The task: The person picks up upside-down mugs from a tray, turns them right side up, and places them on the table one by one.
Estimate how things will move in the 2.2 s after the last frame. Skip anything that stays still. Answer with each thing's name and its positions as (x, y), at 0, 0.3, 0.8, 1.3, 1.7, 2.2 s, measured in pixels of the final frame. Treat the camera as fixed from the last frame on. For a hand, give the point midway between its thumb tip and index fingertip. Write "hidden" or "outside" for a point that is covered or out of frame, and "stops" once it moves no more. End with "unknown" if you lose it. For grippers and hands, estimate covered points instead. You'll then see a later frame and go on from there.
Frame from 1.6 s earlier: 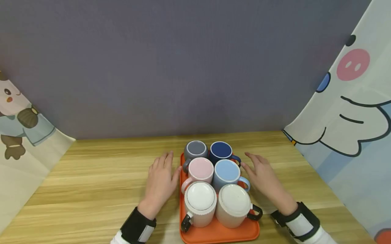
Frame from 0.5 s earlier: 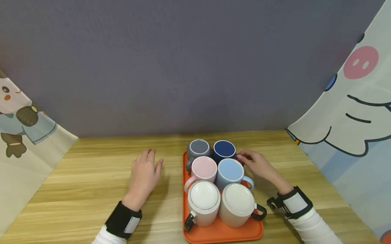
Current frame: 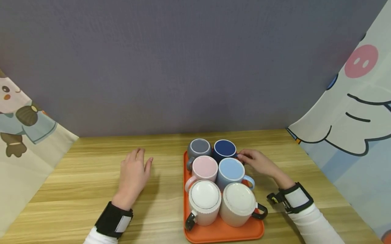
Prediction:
dark blue mug: (225, 150) (224, 150) (224, 150) (227, 147) (230, 139) (234, 129)
left hand: (148, 155) (143, 157) (143, 157) (148, 153) (159, 149) (174, 145)
right hand: (240, 160) (240, 160) (239, 159) (242, 154) (248, 144) (252, 136)

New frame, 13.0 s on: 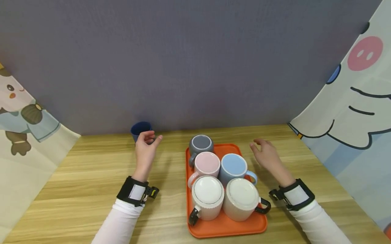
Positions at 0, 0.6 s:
left hand: (158, 134) (178, 141)

